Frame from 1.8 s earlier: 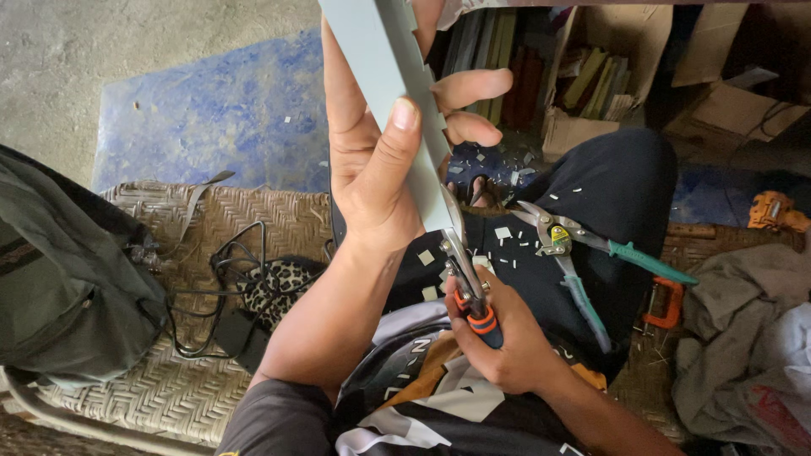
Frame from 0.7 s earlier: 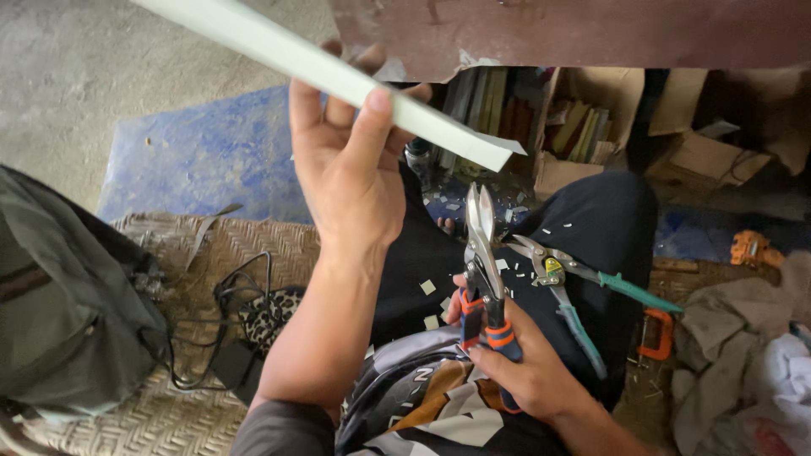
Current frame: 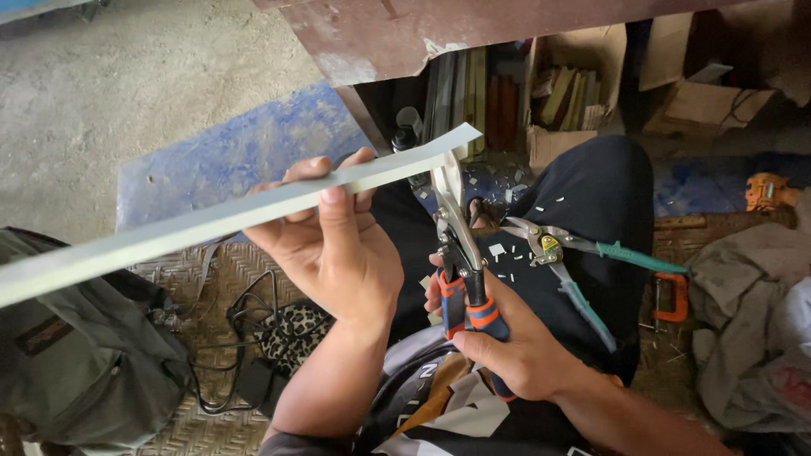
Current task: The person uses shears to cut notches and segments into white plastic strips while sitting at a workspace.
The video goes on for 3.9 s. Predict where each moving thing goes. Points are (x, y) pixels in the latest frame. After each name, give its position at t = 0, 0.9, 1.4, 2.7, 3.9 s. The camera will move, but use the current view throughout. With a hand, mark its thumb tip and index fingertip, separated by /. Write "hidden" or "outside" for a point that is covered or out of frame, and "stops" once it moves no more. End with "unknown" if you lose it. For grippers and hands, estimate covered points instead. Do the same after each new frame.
white notched plastic strip: (190, 228) (198, 229) (189, 186) (183, 180) (336, 126)
orange and blue handled shears: (463, 256) (452, 254) (454, 267) (452, 272) (424, 313)
left hand: (338, 190)/(283, 184) (321, 196)/(266, 188) (296, 180)/(262, 173) (299, 188)/(258, 167) (327, 114)/(340, 100)
right hand: (457, 341)/(437, 264) (438, 319)/(433, 295) (458, 336)/(443, 293) (462, 337)/(444, 297) (452, 367)/(429, 325)

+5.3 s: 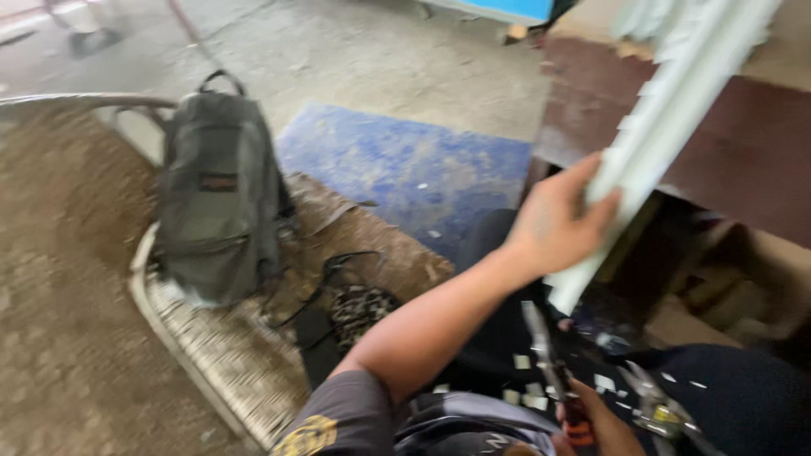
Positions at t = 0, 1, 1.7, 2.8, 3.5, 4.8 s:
white notched plastic strip: (665, 114) (697, 19) outside outside hidden hidden
white notched plastic strip: hidden outside outside outside outside (707, 156)
orange and blue handled shears: (555, 374) (588, 400) (588, 400) (588, 400) (588, 400) (615, 401)
left hand: (624, 189)/(605, 153) (601, 129)/(596, 114) (647, 3)/outside (769, 178)/(808, 146) (790, 235)/(791, 229) (660, 133)/(696, 206)
right hand: (554, 428)/(563, 385) (676, 381)/(689, 341) (703, 389)/(719, 362) outside outside (585, 442)/(589, 379)

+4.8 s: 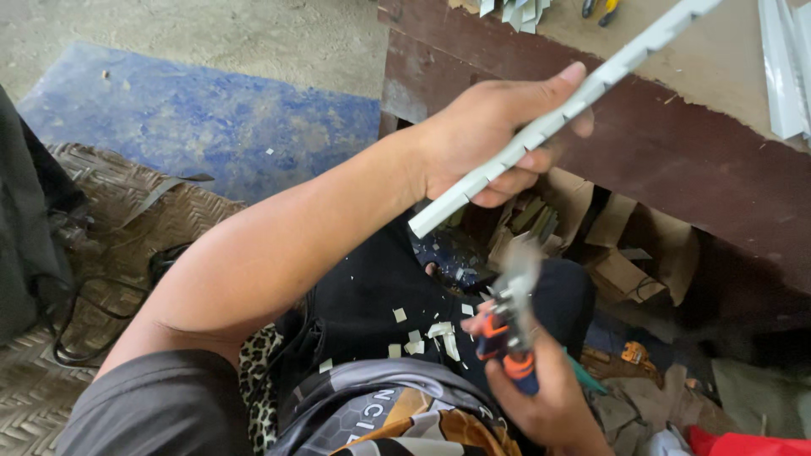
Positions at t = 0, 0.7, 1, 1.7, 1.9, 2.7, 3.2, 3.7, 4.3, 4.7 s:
white notched plastic strip: (589, 95) (651, 116) (649, 118) (647, 172) (621, 236) (591, 295) (591, 288) (589, 284) (621, 216) (627, 179)
orange and blue handled shears: (514, 323) (475, 305) (477, 313) (470, 315) (480, 329) (466, 332) (465, 325) (461, 317) (465, 332) (462, 319)
left hand: (574, 66)/(591, 139) (614, 179)/(572, 151) (621, 166)/(580, 134) (587, 196)/(583, 152) (569, 244)/(573, 225) (538, 300)/(537, 281) (536, 288)/(531, 267) (528, 286)/(523, 259) (581, 248)/(568, 229) (592, 219)/(616, 208)
right hand: (494, 365)/(491, 310) (483, 364)/(469, 320) (476, 365)/(469, 315) (474, 381)/(458, 331) (484, 391)/(469, 332) (472, 394)/(459, 327) (468, 381)/(452, 328) (464, 366)/(453, 333) (465, 386)/(460, 319) (458, 362)/(460, 306)

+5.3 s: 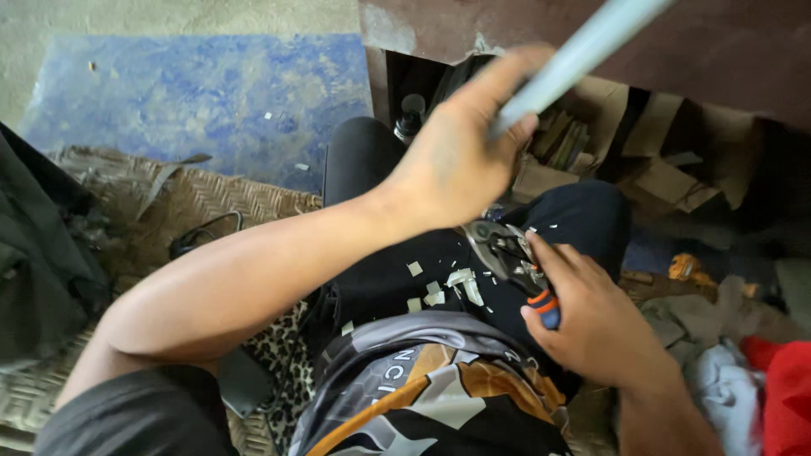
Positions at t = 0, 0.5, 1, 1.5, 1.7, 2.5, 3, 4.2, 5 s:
white notched plastic strip: (570, 63) outside (444, 11) (449, 23) (452, 25) (443, 35) (443, 36) outside outside
orange and blue handled shears: (517, 272) (499, 282) (491, 282) (490, 285) (490, 283) (482, 281) (483, 278) (477, 267) (469, 260)
left hand: (529, 127)/(552, 67) (477, 13)/outside (485, 44)/outside (491, 54)/outside (496, 57)/outside (483, 68)/outside (480, 74)/outside (454, 49)/outside outside
right hand: (530, 312)/(534, 230) (490, 352)/(484, 293) (486, 347)/(489, 272) (490, 359)/(473, 296) (491, 360)/(474, 294) (476, 333)/(467, 309) (478, 341)/(461, 290) (469, 327)/(465, 278) (455, 321)/(446, 266)

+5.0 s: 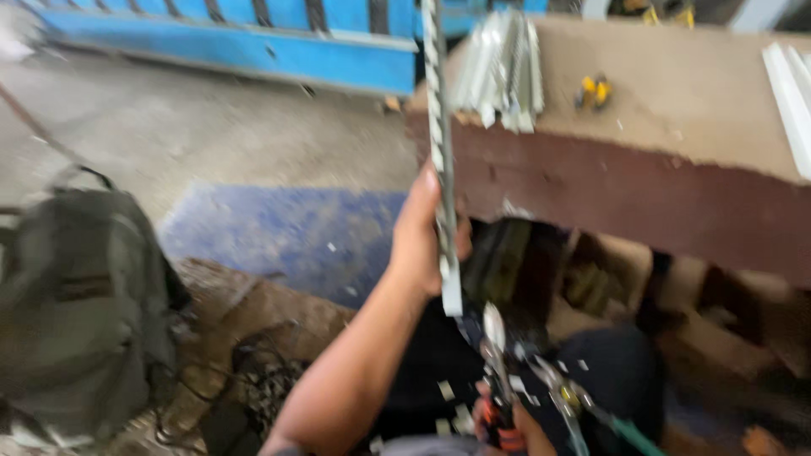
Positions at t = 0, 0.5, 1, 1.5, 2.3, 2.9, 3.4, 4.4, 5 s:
white notched plastic strip: (437, 114) (461, 172) (474, 185) (471, 196) (472, 214) (487, 204) (472, 192) (575, 235) (572, 236)
orange and blue handled shears: (498, 380) (494, 392) (498, 387) (499, 385) (498, 388) (498, 394) (512, 391) (481, 390) (477, 391)
left hand: (432, 177)/(446, 151) (441, 161)/(470, 164) (458, 180)/(464, 148) (452, 190)/(458, 154) (452, 205)/(459, 170) (460, 180)/(467, 158) (481, 178)/(468, 144) (536, 277)/(590, 222) (544, 275)/(592, 215)
right hand: (481, 443)/(476, 384) outside/(479, 396) (486, 453)/(479, 397) (487, 445)/(480, 398) (486, 437)/(481, 402) outside/(479, 398) outside/(487, 398) outside/(470, 397) outside/(468, 386)

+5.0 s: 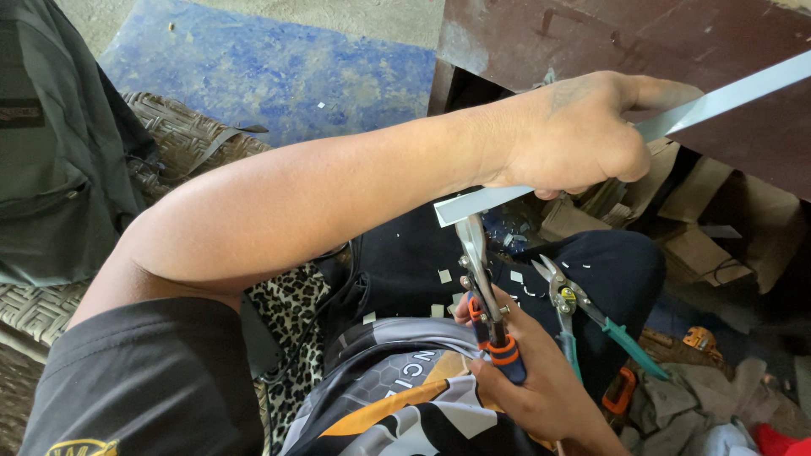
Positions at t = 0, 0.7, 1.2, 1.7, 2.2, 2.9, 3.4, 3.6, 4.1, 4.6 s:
white notched plastic strip: (672, 122) (670, 126) (672, 118) (630, 52) (629, 62) (527, 23) (492, 22) (491, 23) (489, 28) (488, 33)
orange and blue handled shears: (483, 294) (483, 294) (484, 287) (494, 290) (492, 288) (511, 282) stops
left hand: (620, 170)/(703, 94) (618, 172)/(705, 105) (613, 168)/(691, 95) (650, 88)/(639, 99) (638, 88)/(613, 115) (556, 39)/outside (524, 72)/outside (526, 75)/outside (522, 84)/outside (525, 93)/outside
right hand: (477, 363)/(473, 288) (476, 364)/(470, 294) (476, 337)/(475, 310) (478, 356)/(469, 301) (475, 345)/(469, 304) (478, 348)/(486, 279) (486, 353)/(491, 276) stops

